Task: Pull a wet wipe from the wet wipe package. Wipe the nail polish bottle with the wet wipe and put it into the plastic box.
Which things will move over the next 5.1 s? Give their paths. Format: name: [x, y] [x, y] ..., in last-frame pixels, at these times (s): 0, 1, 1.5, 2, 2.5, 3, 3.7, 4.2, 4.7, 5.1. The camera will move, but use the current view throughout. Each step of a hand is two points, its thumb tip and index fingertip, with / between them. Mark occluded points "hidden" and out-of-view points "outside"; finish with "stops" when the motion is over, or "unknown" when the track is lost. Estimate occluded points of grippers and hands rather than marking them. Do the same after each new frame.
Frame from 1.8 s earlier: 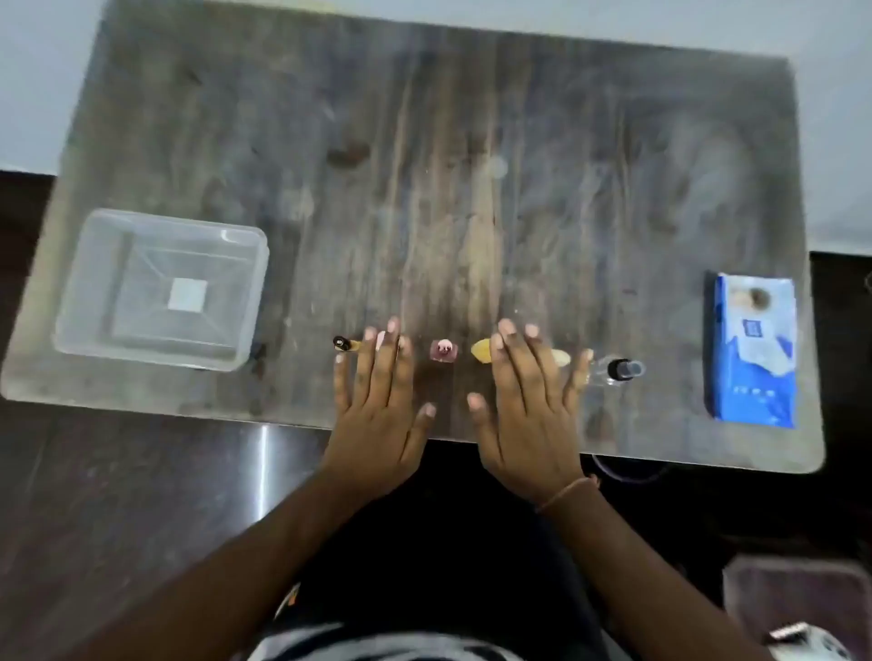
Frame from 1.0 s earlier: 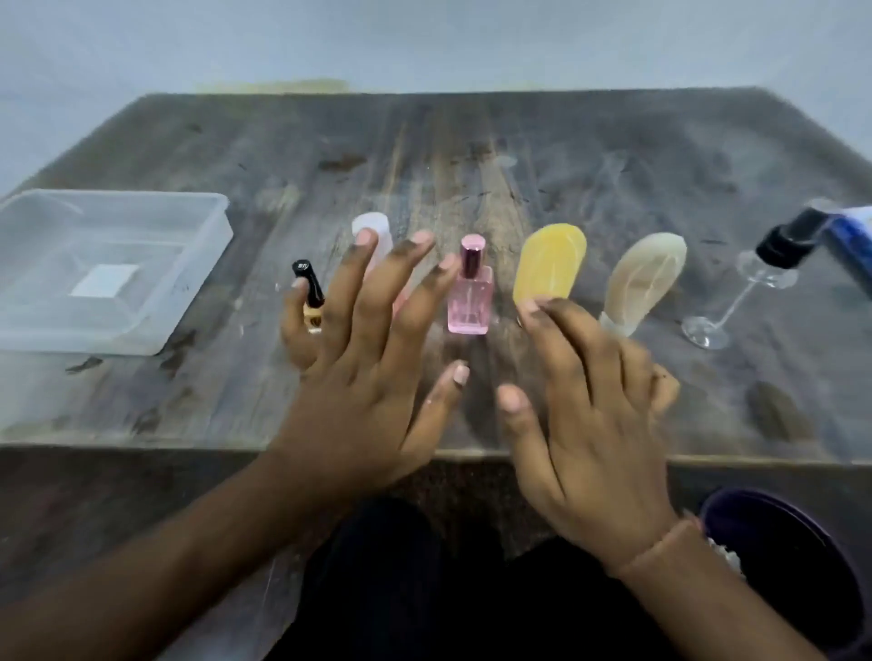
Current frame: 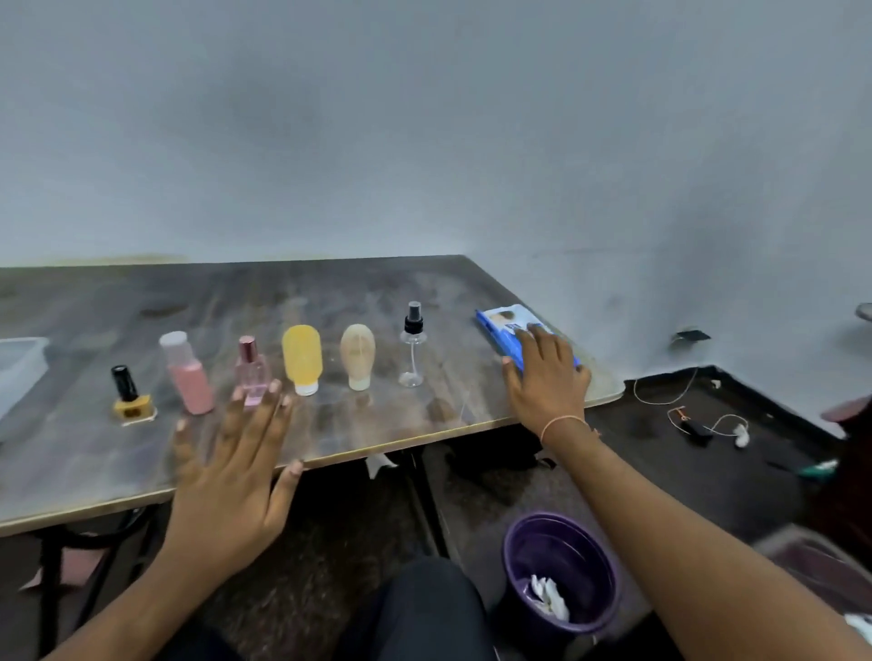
white wet wipe: hidden hidden hidden [535, 340] [535, 343] [523, 337] [322, 382] [188, 412] [205, 412] [207, 412]
left hand: [292, 460]/[277, 395] [523, 376]/[525, 346] [524, 376]/[525, 354] [524, 377]/[525, 355] [524, 377]/[525, 354] [497, 349]/[501, 323] [312, 380]/[314, 365] [121, 402]/[107, 385] [144, 422]/[134, 396] [143, 416]/[134, 403]
right hand: [509, 364]/[521, 338] [536, 340]/[535, 335] [539, 340]/[543, 345] [536, 345]/[541, 340] [550, 346]/[551, 350] [541, 344]/[543, 346] [326, 372]/[322, 373] [193, 413]/[193, 405] [216, 408]/[210, 399] [214, 407]/[209, 398]

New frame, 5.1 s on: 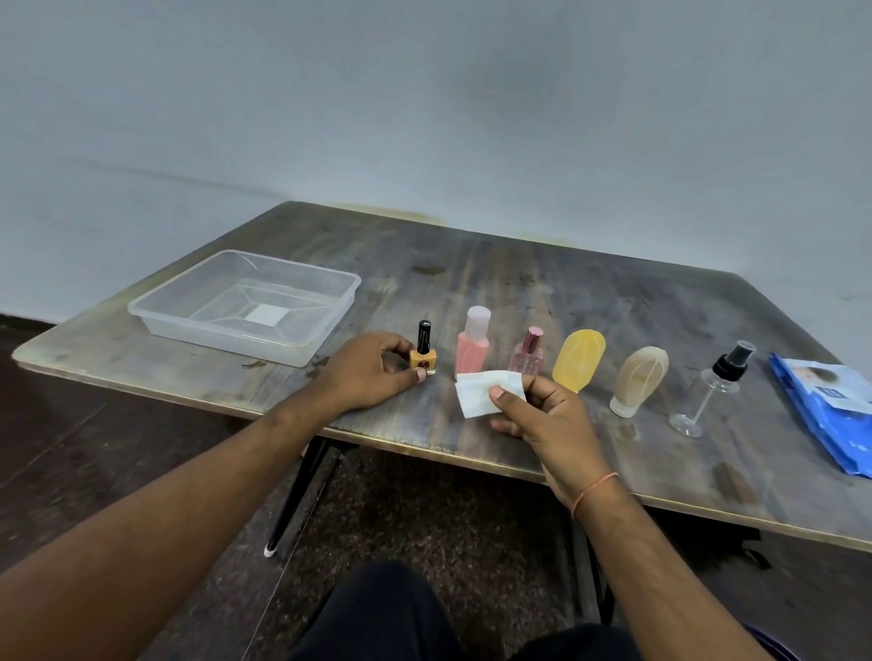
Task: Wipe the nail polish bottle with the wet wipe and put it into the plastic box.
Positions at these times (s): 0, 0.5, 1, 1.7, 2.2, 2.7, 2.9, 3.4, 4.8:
white wet wipe: [488, 393] [499, 384] [512, 374] [496, 370] [506, 362] [507, 361] [493, 375] [507, 369] [502, 375]
yellow nail polish bottle with black cap: [424, 350] [458, 379] [474, 383] [477, 391] [479, 397] [478, 397] [475, 397] [486, 390] [477, 395]
left hand: [426, 372]/[418, 357] [450, 409]/[456, 395] [462, 407]/[468, 393] [460, 409]/[470, 386] [462, 412]/[475, 390] [462, 412]/[475, 391] [463, 410]/[474, 388] [462, 376]/[473, 396] [484, 427]/[469, 391]
right hand: [496, 390]/[491, 380] [507, 383]/[503, 376] [510, 382]/[511, 376] [493, 387]/[493, 369] [501, 372]/[490, 376] [499, 376]/[492, 384] [487, 390]/[483, 385] [498, 382]/[491, 377] [496, 387]/[492, 383]

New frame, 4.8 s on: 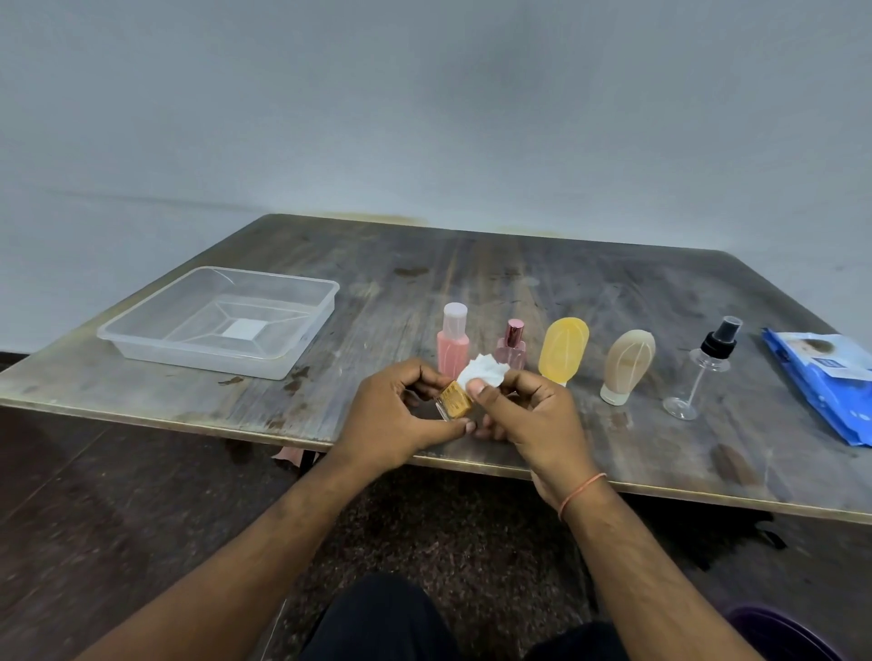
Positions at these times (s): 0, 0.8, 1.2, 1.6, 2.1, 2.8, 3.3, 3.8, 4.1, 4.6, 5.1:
white wet wipe: [482, 372] [497, 364] [490, 368] [491, 372] [500, 365] [472, 386] [498, 370] [476, 375] [501, 362] [483, 368] [487, 368]
yellow nail polish bottle with black cap: [459, 395] [466, 394] [466, 392] [467, 390] [467, 393] [465, 391] [459, 392] [456, 384] [464, 385] [457, 360] [452, 378]
left hand: [468, 427]/[450, 391] [473, 419]/[453, 388] [465, 409]/[471, 407] [465, 415]/[474, 400] [468, 427]/[464, 398] [462, 427]/[455, 381] [468, 420]/[451, 381] [461, 413]/[442, 379] [473, 411]/[458, 378] [448, 385]/[462, 399] [476, 412]/[471, 368]
right hand: [477, 385]/[473, 381] [489, 369]/[481, 386] [485, 379]/[473, 386] [484, 386]/[473, 382] [488, 383]/[495, 354] [466, 403]/[469, 381] [487, 390]/[487, 366] [468, 391]/[469, 394] [491, 368]/[483, 375] [472, 384]/[464, 381] [478, 385]/[475, 371]

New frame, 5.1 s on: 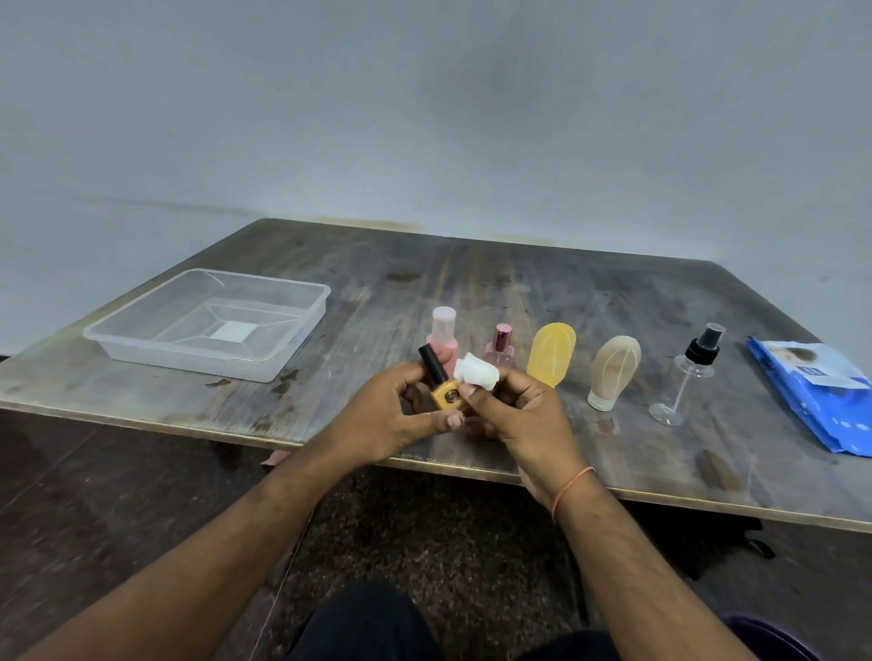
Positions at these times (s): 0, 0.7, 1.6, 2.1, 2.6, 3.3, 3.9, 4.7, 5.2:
white wet wipe: [476, 372] [457, 391] [482, 366] [452, 381] [442, 390] [458, 387] [458, 394] [463, 379] [440, 413]
yellow nail polish bottle with black cap: [440, 382] [422, 384] [445, 373] [444, 372] [446, 370] [445, 384] [442, 384] [440, 375] [439, 376]
left hand: [463, 416]/[460, 372] [451, 395]/[439, 341] [450, 414]/[447, 331] [453, 414]/[450, 323] [451, 413]/[455, 326] [454, 419]/[452, 331] [454, 423]/[456, 337] [457, 409]/[447, 324] [440, 406]/[443, 327]
right hand: [466, 388]/[463, 375] [439, 417]/[441, 390] [488, 385]/[476, 360] [473, 392]/[463, 372] [463, 399]/[450, 378] [462, 394]/[443, 383] [451, 411]/[441, 392] [470, 388]/[454, 373] [460, 400]/[454, 383]

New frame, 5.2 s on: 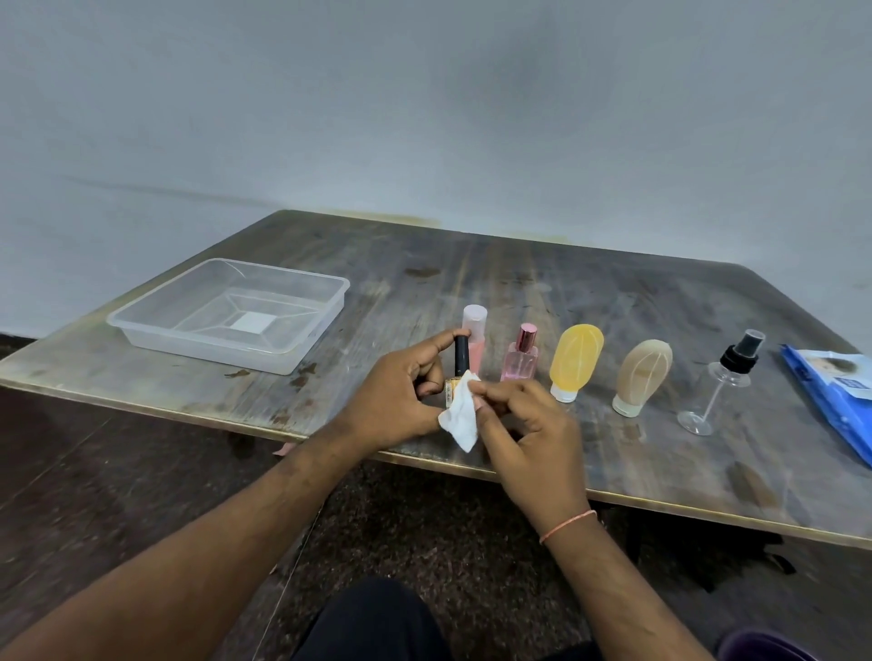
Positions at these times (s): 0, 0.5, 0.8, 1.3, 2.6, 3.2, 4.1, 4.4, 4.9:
white wet wipe: [461, 413] [465, 396] [458, 404] [456, 403] [490, 392] [468, 398] [484, 369] [484, 392] [482, 393]
yellow nail polish bottle with black cap: [459, 375] [461, 374] [467, 375] [471, 375] [466, 380] [464, 379] [474, 410] [473, 395] [467, 380]
left hand: [459, 405]/[465, 325] [466, 408]/[469, 324] [472, 414]/[479, 334] [468, 415]/[480, 341] [472, 415]/[478, 330] [467, 416]/[475, 337] [481, 445]/[487, 353] [480, 437]/[484, 341] [477, 421]/[474, 332]
right hand: [482, 400]/[476, 382] [480, 392]/[476, 379] [471, 399]/[468, 383] [466, 395]/[461, 377] [484, 390]/[480, 384] [478, 393]/[477, 382] [494, 372]/[496, 368] [495, 396]/[494, 390] [474, 396]/[473, 394]

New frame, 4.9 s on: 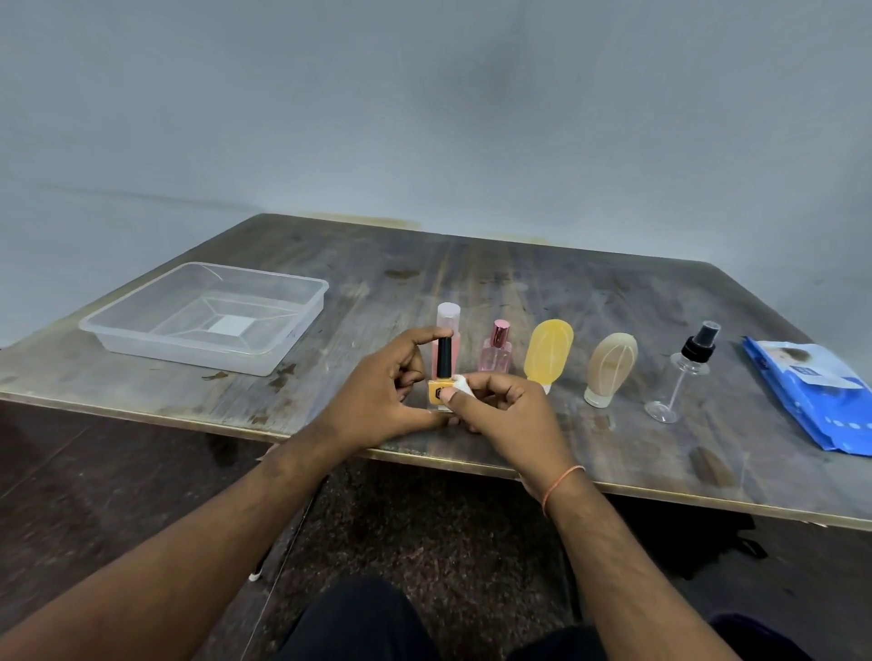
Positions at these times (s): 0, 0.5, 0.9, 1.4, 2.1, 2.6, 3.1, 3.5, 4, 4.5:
white wet wipe: [461, 390] [464, 386] [446, 384] [449, 392] [387, 381] [389, 393] stops
yellow nail polish bottle with black cap: [443, 376] [443, 372] [402, 361] [384, 337] [341, 341] [301, 321] [237, 295] [248, 326] [247, 341] [248, 344]
left hand: [453, 415]/[448, 329] [434, 401]/[436, 344] [395, 381]/[398, 354] [377, 358]/[381, 333] [337, 363]/[339, 335] [300, 344]/[301, 322] [230, 307]/[244, 290] [239, 337]/[248, 326] [234, 324]/[248, 327] [218, 287]/[242, 276]
right hand: [450, 391]/[448, 389] [448, 391]/[447, 384] [440, 383]/[435, 373] [447, 390]/[439, 379] [365, 383]/[366, 359] [313, 337]/[316, 310] [253, 304]/[256, 295] [258, 335]/[260, 335] [256, 339]/[261, 347] [261, 313]/[262, 295]

